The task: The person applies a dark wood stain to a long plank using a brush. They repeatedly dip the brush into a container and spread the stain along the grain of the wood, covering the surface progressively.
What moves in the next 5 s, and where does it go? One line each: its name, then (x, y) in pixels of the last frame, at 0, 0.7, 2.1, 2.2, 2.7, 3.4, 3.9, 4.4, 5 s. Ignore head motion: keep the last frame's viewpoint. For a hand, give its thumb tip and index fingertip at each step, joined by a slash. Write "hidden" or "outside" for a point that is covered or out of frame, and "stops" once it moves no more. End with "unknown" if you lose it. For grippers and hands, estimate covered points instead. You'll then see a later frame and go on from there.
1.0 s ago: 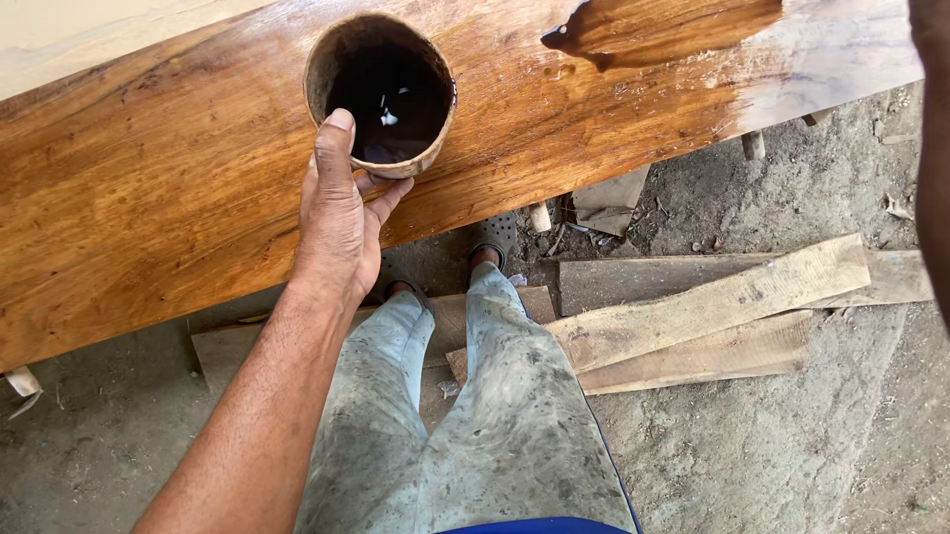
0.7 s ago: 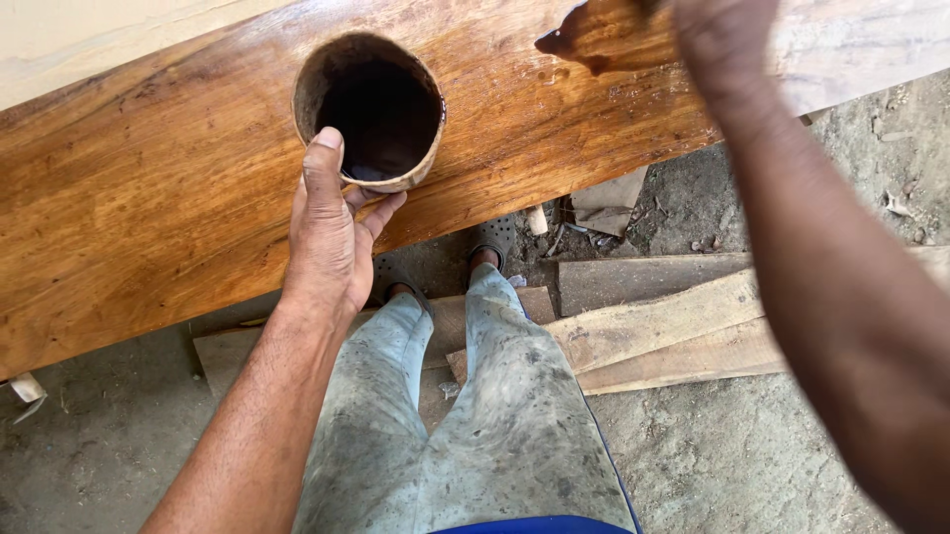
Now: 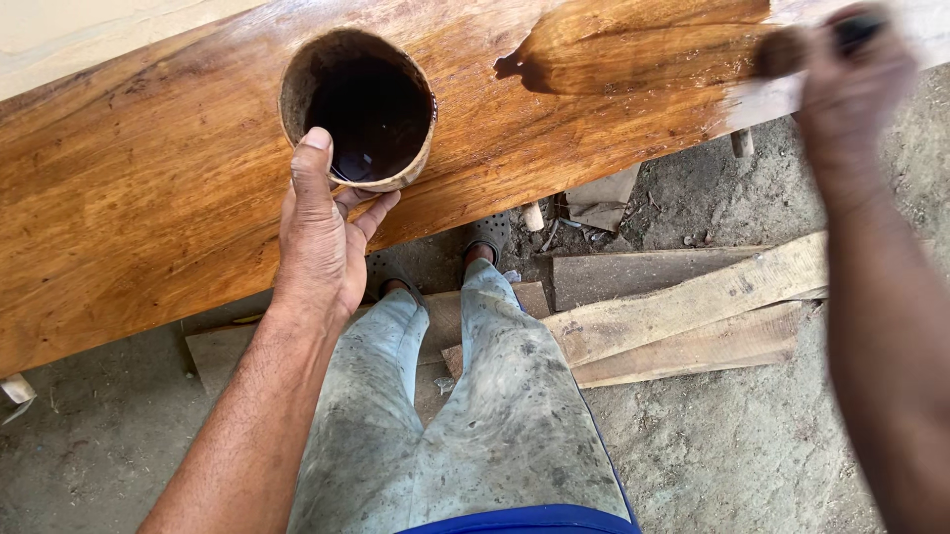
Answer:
round stain container: (359, 110) (366, 111) (279, 127) (276, 119) (256, 116) (237, 112) (213, 114) (202, 115) (187, 116)
black-handled paintbrush: (813, 44) (790, 96) (700, 54) (558, 108) outside outside outside (417, 109) (532, 92)
left hand: (313, 137)/(340, 131) (325, 133)/(349, 131) (227, 161)/(276, 153) (224, 152)/(273, 147) (206, 154)/(256, 149) (185, 160)/(234, 151) (157, 157)/(222, 149) (145, 162)/(200, 156) (122, 159)/(197, 150)
right hand: (814, 47)/(813, 53) (794, 96)/(792, 100) (699, 53)/(704, 61) (565, 103)/(572, 111) outside outside outside (438, 101)/(443, 106) (535, 85)/(545, 92)

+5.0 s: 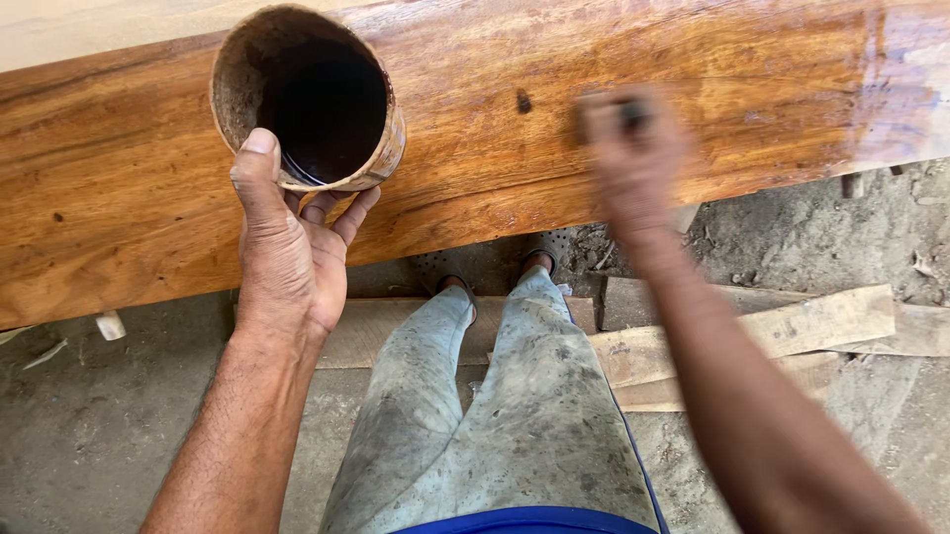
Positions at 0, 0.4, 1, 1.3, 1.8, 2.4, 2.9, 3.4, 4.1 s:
round stain container: (307, 98) (299, 108) (302, 96) (309, 110) (316, 98) (328, 93) (326, 94) (310, 109) (185, 125)
black-handled paintbrush: (609, 116) (832, 27) (683, 12) outside (565, 17) outside outside (536, 31) (749, 18)
left hand: (258, 133)/(299, 130) (253, 143)/(285, 139) (255, 134)/(291, 131) (263, 143)/(294, 137) (268, 129)/(307, 124) (283, 130)/(312, 129) (280, 130)/(316, 124) (263, 144)/(289, 134) (112, 163)/(190, 145)
right hand: (613, 110)/(622, 118) (824, 15)/(828, 16) (693, 3)/(703, 8) outside outside/(582, 7) outside outside (520, 31)/(528, 38) (758, 1)/outside

